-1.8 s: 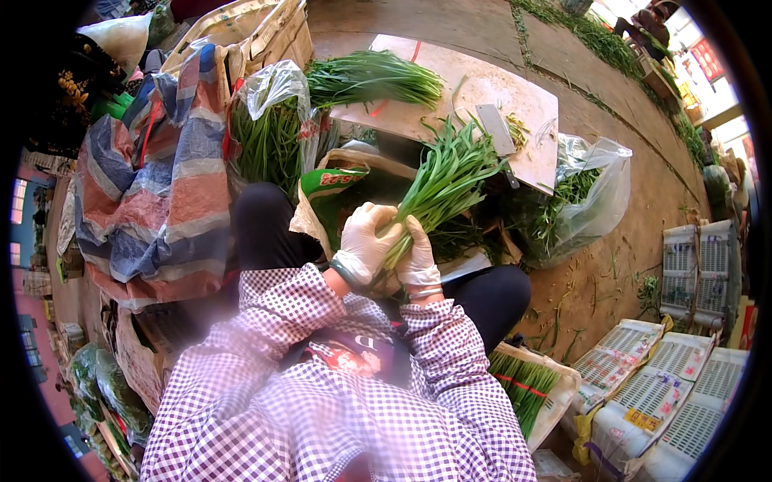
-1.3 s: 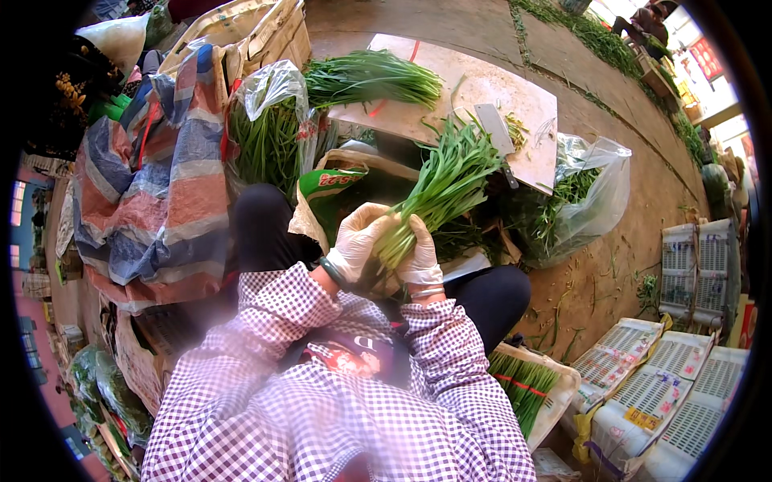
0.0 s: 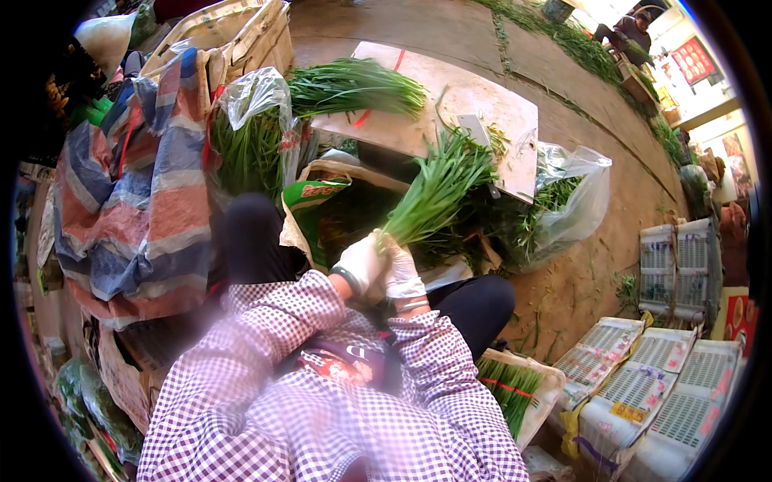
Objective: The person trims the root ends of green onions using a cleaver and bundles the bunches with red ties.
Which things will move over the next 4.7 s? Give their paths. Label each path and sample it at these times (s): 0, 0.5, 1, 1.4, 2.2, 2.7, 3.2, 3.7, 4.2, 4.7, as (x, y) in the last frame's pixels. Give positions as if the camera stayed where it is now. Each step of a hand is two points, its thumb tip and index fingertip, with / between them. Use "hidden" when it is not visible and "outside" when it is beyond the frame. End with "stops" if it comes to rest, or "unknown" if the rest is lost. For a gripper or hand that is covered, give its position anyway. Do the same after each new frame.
bunch of green onions: (434, 195) (443, 208) (449, 214) (430, 217) (426, 216) (429, 215) (426, 220) (401, 206) (405, 203) (407, 204)
left hand: (385, 255)/(381, 243) (343, 267)/(352, 259) (284, 309)/(286, 299) (378, 270)/(368, 250) (377, 238)/(376, 233) (387, 265)/(384, 251) (394, 278)/(393, 269) (391, 260)/(392, 245) (382, 262)/(383, 243) (377, 261)/(370, 248)
right hand: (386, 236)/(384, 230) (410, 242)/(404, 235) (415, 253)/(411, 244) (392, 262)/(387, 254) (387, 263)/(383, 253) (392, 256)/(381, 243) (391, 256)/(375, 241) (393, 249)/(401, 246) (416, 232)/(421, 231) (430, 236)/(437, 221)

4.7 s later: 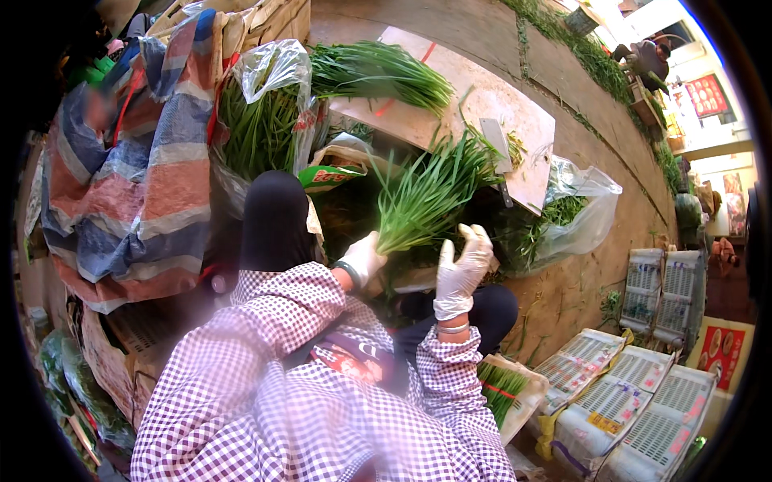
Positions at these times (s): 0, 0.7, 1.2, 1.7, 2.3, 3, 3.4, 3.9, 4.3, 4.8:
bunch of green onions: (422, 202) (423, 206) (424, 211) (426, 213) (417, 237) (379, 258) (366, 282) (366, 267) (370, 265) (388, 231)
single green onion stalk: hidden (491, 186) (422, 225) hidden hidden hidden hidden hidden hidden hidden
left hand: (385, 257)/(379, 243) (391, 259)/(384, 248) (408, 251)/(405, 259) (411, 265)/(408, 263) (364, 270)/(362, 253) (307, 256)/(308, 252) (304, 265)/(309, 258) (294, 253)/(296, 250) (306, 243)/(309, 240) (326, 208)/(324, 205)
right hand: (448, 242)/(458, 229) (520, 238)/(520, 237) (410, 263)/(414, 264) (410, 268)/(413, 271) (362, 287)/(351, 285) (489, 254)/(490, 247) (373, 269)/(375, 260) (436, 257)/(450, 243) (356, 273)/(363, 220) (382, 306)/(377, 296)

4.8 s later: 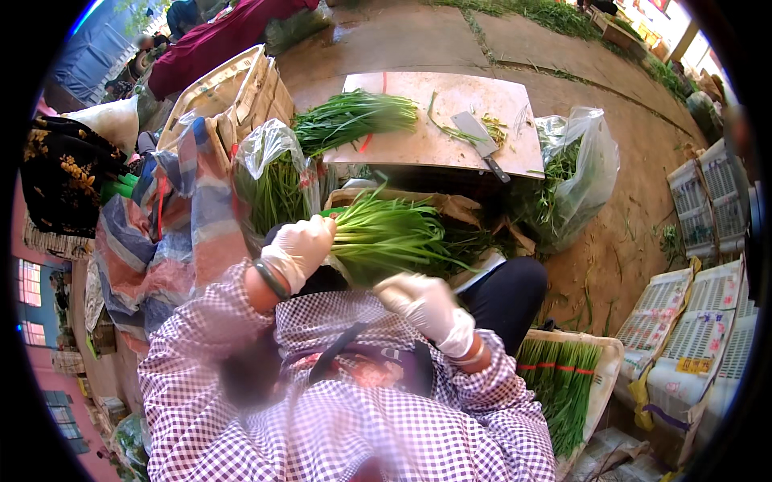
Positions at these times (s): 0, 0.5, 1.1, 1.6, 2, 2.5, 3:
bunch of green onions: (380, 235) (435, 210) (403, 208) (401, 107) (421, 117) (374, 112) (397, 155)
left hand: (323, 232)/(321, 230) (399, 286)/(387, 269) (423, 242)/(422, 229) (445, 151)/(438, 132) (433, 125)/(431, 119) (385, 120)/(396, 116) (430, 191)/(429, 157)
right hand: (386, 295)/(383, 290) (405, 244)/(395, 239) (406, 291)/(403, 262) (435, 160)/(427, 145) (434, 128)/(427, 122) (412, 152)/(409, 140) (441, 151)/(442, 150)

